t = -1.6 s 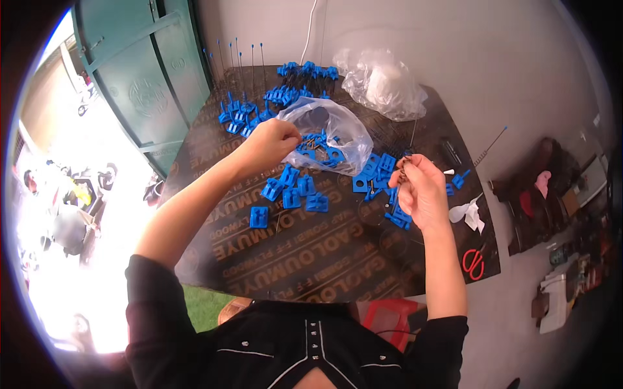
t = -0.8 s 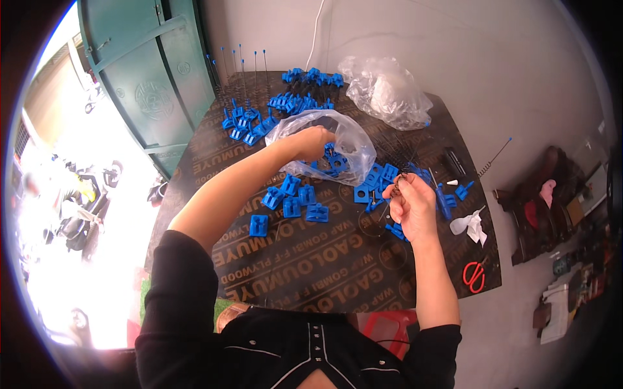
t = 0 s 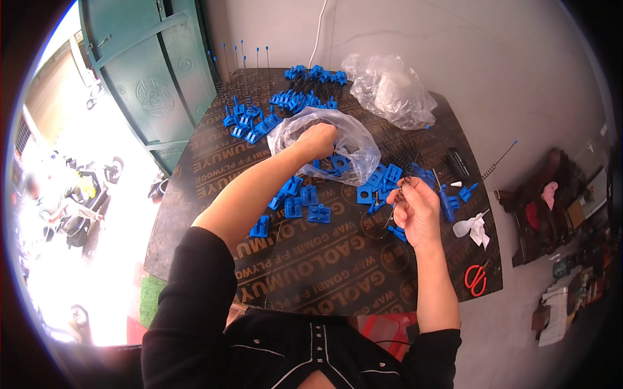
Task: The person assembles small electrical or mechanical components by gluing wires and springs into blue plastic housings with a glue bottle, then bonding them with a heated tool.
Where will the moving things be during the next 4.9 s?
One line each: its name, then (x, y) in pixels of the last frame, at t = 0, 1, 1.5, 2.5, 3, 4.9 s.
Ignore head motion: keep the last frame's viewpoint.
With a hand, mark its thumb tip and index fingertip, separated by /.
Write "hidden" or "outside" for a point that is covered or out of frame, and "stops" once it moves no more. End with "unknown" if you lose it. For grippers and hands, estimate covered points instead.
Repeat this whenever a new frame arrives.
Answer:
black coiled spring wire with blue tip: (400, 194) (396, 193) (397, 196) (385, 205) (382, 209) hidden
small blue plastic pin: hidden hidden (324, 224) (320, 238) (323, 242) (327, 247)
left hand: (326, 145)/(328, 143) (330, 172)/(329, 171) (317, 219)/(325, 224) (324, 245)/(333, 237) (326, 248)/(330, 241) (326, 252)/(327, 249)
right hand: (407, 185)/(402, 185) (401, 186)/(400, 187) (404, 191)/(402, 191) (389, 203)/(385, 194) (381, 208)/(379, 202) unknown

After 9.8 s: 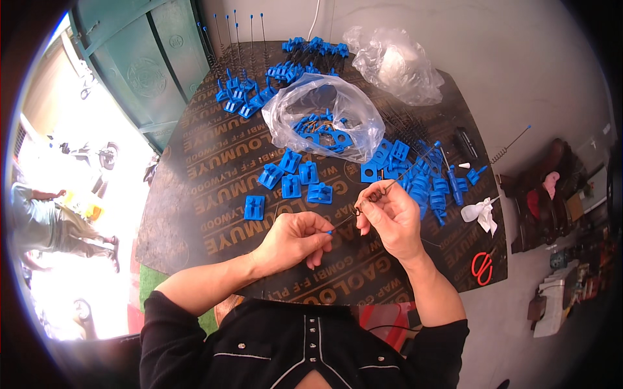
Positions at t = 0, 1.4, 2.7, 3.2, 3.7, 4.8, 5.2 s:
black coiled spring wire with blue tip: (374, 196) (352, 207) (364, 197) (380, 184) (388, 180) (408, 212) (415, 214)
small blue plastic pin: (329, 232) (335, 230) (349, 222) (367, 201) (382, 192) (402, 225) (406, 225)
blue square plastic housing: (254, 207) (254, 207) (254, 207) (254, 207) (254, 207) (291, 228) (296, 227)
left hand: (328, 236)/(331, 234) (330, 236)/(333, 239) (314, 209)/(322, 226) (310, 217)/(314, 251) (215, 196)/(218, 200) (290, 220)/(288, 212) (294, 226)/(297, 207)
right hand: (363, 203)/(365, 198) (344, 214)/(344, 209) (365, 194)/(357, 195) (386, 179)/(377, 179) (397, 170)/(383, 166) (419, 206)/(406, 198) (425, 207)/(414, 199)

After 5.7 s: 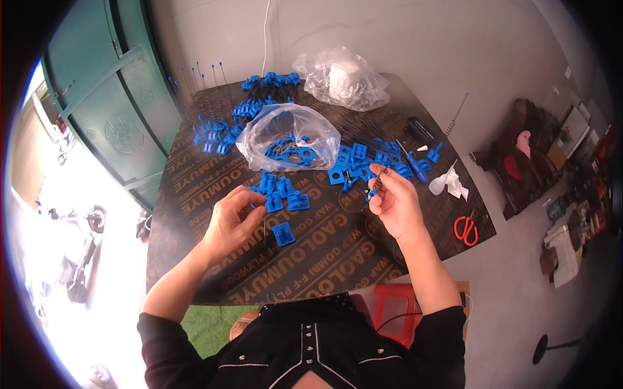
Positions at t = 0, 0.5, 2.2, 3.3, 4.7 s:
black coiled spring wire with blue tip: (379, 182) (363, 172) (363, 180) stops
small blue plastic pin: (372, 194) (355, 183) (357, 193) stops
left hand: (263, 210)/(264, 202) (255, 217)/(257, 217) (260, 226)/(262, 224) unknown
right hand: (386, 173)/(374, 169) (367, 165)/(360, 162) (367, 173)/(358, 169) stops

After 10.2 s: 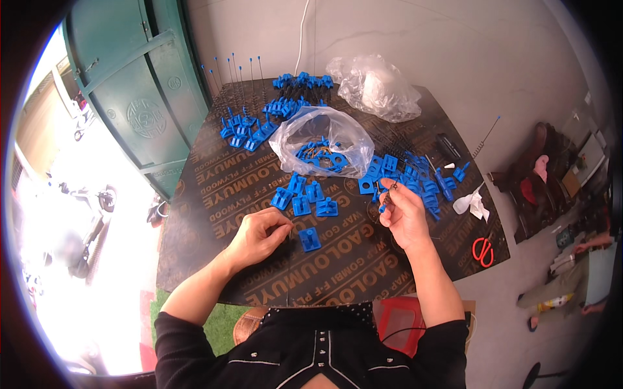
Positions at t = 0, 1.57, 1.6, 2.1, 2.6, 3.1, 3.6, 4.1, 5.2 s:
left hand: (287, 228)/(288, 228) (287, 228)/(288, 229) (287, 228)/(288, 228) (287, 228)/(288, 229) (287, 228)/(288, 227) (291, 231)/(291, 228) (291, 233)/(292, 229) (291, 232)/(293, 230) (308, 242)/(307, 230)

